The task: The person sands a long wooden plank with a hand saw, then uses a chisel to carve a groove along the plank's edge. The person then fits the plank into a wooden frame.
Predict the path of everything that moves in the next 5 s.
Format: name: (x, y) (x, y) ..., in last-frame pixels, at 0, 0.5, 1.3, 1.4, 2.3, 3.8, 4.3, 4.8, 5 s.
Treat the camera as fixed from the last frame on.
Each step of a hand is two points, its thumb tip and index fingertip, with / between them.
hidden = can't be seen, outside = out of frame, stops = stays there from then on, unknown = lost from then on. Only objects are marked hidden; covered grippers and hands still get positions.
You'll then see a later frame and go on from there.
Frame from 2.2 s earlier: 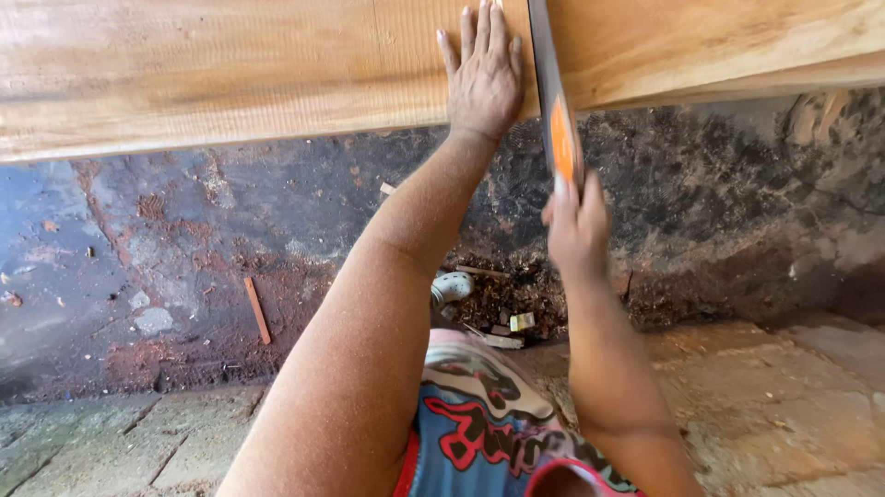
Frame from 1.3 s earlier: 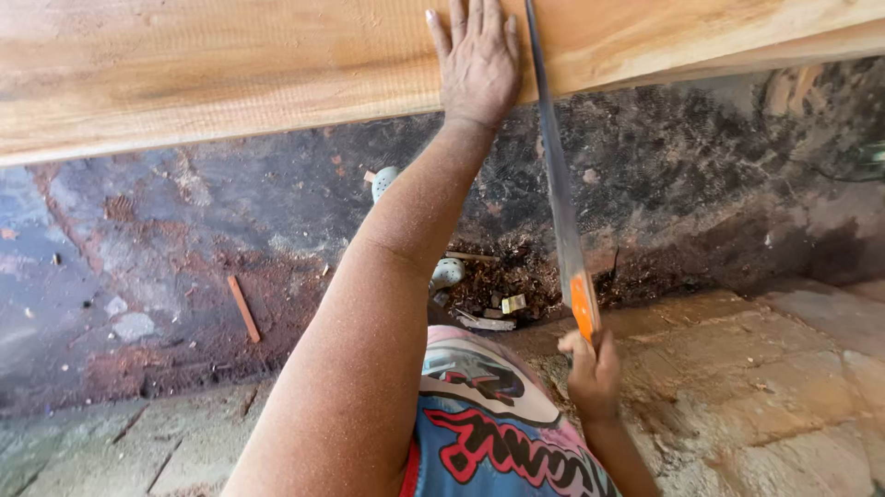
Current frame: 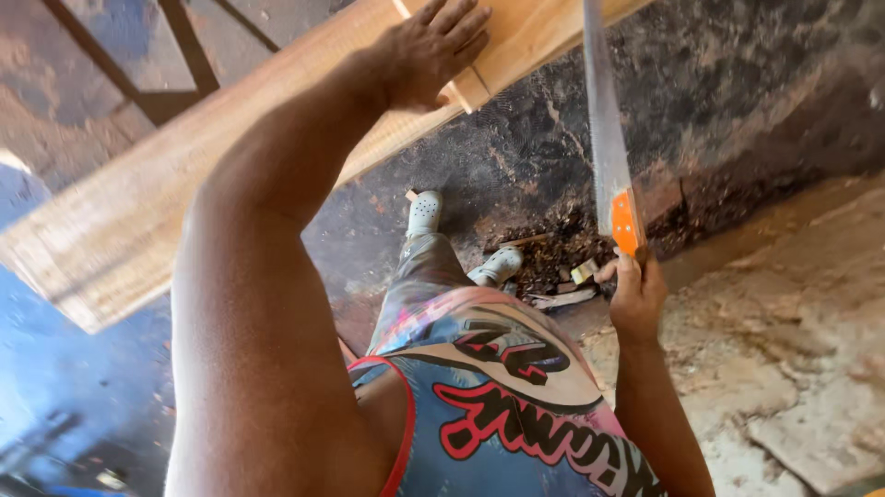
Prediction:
hand saw with orange handle: (611, 159) (598, 174) (454, 150) (453, 147) (457, 157) (455, 127) (464, 118) (717, 132) (632, 89)
long wooden plank with notched ends: (532, 28) (527, 23) (520, 13) (520, 13) (520, 13) (505, 4) outside outside outside
left hand: (444, 97)/(488, 33) (454, 79)/(501, 30) unknown
right hand: (624, 254)/(617, 251) (603, 262)/(592, 258) (484, 254)/(508, 231) (481, 253)/(504, 233) (477, 263)/(501, 248) (495, 226)/(515, 201) (480, 196)/(507, 185) (612, 239)/(621, 230) (586, 218)/(591, 211)

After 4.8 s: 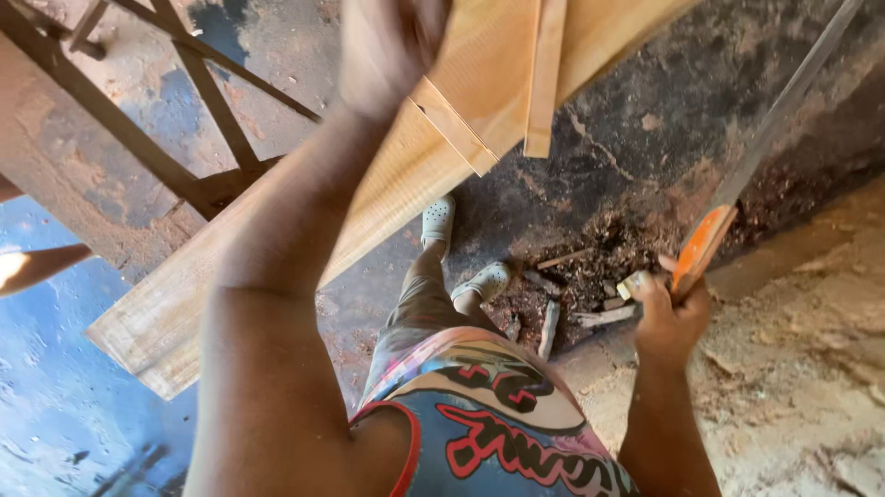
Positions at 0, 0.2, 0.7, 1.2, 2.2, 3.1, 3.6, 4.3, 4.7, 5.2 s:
hand saw with orange handle: (747, 166) (644, 137) (584, 125) (498, 138) (534, 201) (469, 120) (496, 145) (457, 117) (505, 147) (541, 202)
right hand: (643, 281)/(651, 271) (610, 269)/(614, 261) (585, 247)/(583, 240) (553, 254)/(555, 245) (599, 298)/(593, 289) (538, 216)/(538, 202) (553, 236)/(554, 220) (532, 207)/(531, 203) (564, 242)/(565, 225) (594, 292)/(593, 274)

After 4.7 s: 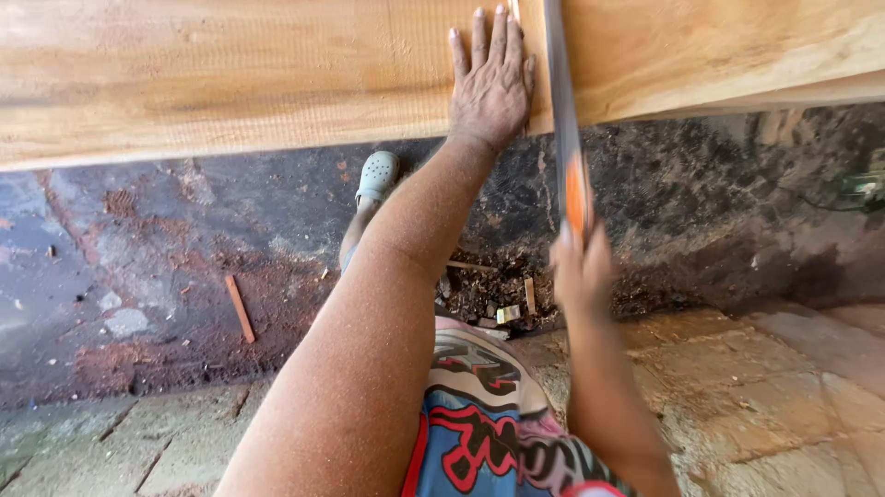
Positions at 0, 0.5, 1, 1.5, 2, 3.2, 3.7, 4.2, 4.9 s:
hand saw with orange handle: (566, 124) (563, 192) (572, 233) (569, 244) (571, 219) (575, 234) (578, 242) (573, 224) (574, 228)
right hand: (568, 237)/(569, 224) (570, 293)/(570, 278) (574, 316)/(573, 305) (569, 333)/(570, 320) (569, 312)/(568, 294) (577, 333)/(574, 328) (576, 347)/(572, 349) (577, 333)/(576, 320) (577, 311)/(573, 305)

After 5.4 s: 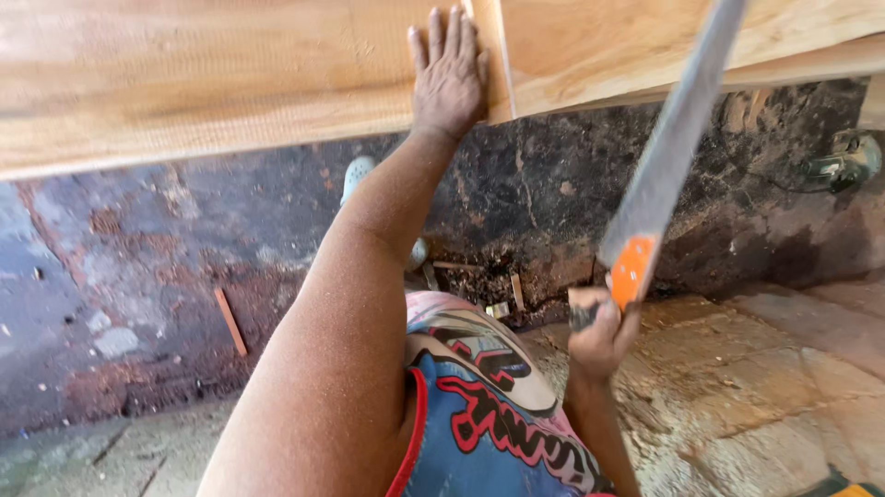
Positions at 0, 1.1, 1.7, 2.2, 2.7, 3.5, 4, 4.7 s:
hand saw with orange handle: (664, 173) (818, 262) (830, 221) (836, 242) outside outside outside outside
long wooden plank with notched ends: (636, 44) outside outside outside outside outside outside outside
left hand: (487, 45)/(466, 9) outside (670, 2)/outside outside outside outside (834, 82)/(879, 18) (862, 161)/outside
right hand: (601, 289)/(604, 287) (802, 242)/(789, 241) (812, 197)/(799, 200) (818, 221)/(810, 223) (879, 211)/(872, 215) outside outside outside

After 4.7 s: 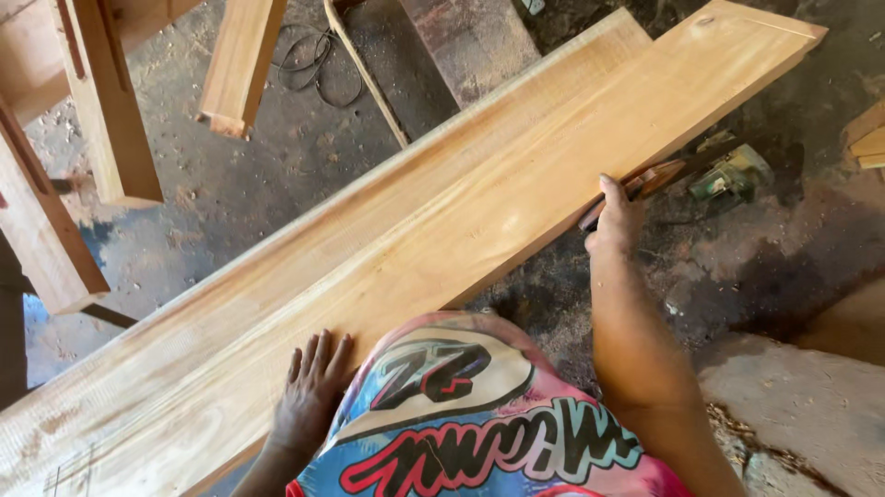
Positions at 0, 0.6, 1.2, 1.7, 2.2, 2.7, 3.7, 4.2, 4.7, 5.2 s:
hand saw with orange handle: (661, 174) (628, 149) (713, 326) (810, 289) (827, 313) (881, 177) (808, 47) (754, 25) (776, 90) (806, 111)
long wooden plank with notched ends: (429, 262) (418, 196) (436, 188) (550, 104) stops
left hand: (344, 381)/(343, 331) (317, 318)/(304, 267) (423, 271)/(402, 217) (660, 208)/(675, 151) (742, 92)/(735, 90) (744, 53)/(757, 44) (680, 90)/(672, 22) (671, 84)/(673, 20) (683, 74)/(671, 21) (661, 74)/(676, 19)
right hand: (609, 173)/(621, 170) (581, 165)/(579, 178) (670, 369)/(673, 375) (770, 367)/(767, 371) (807, 351)/(794, 359) (875, 236)/(866, 242) (857, 104)/(836, 104) (776, 64)/(767, 75) (825, 139)/(814, 139) outside/(881, 182)

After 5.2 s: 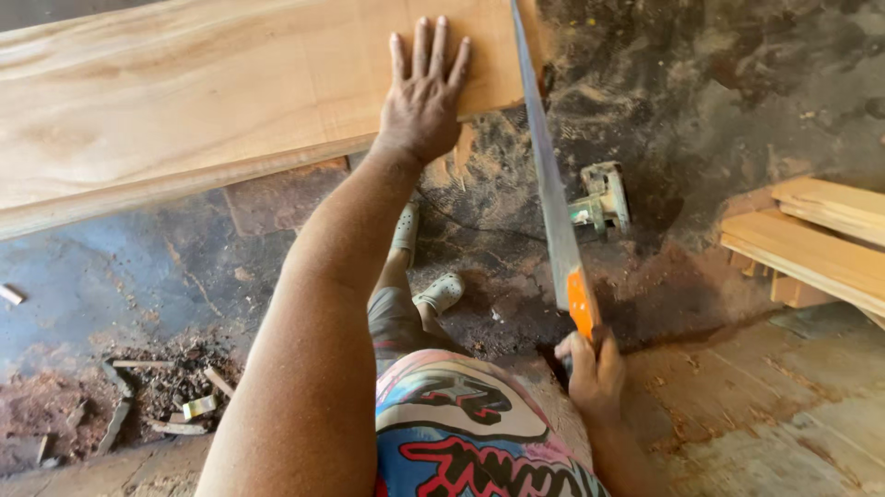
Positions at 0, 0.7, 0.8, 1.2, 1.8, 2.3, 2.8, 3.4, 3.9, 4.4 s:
hand saw with orange handle: (557, 221) (549, 106) (542, 43) (644, 182) (542, 79) (533, 68) (553, 46) (551, 236) outside outside
left hand: (440, 100)/(466, 31) (460, 107)/(466, 35) (459, 109)/(465, 36) (465, 123)/(462, 38) (461, 119)/(456, 34) (460, 119)/(457, 32) (494, 102)/(486, 11) (260, 388)/(256, 352) (124, 453)/(99, 452) outside
right hand: (580, 334)/(574, 334) (564, 197)/(555, 196) (551, 128)/(539, 139) (615, 297)/(616, 299) (540, 173)/(546, 158) (538, 190)/(545, 178) (553, 157)/(542, 154) (515, 322)/(531, 313) outside outside

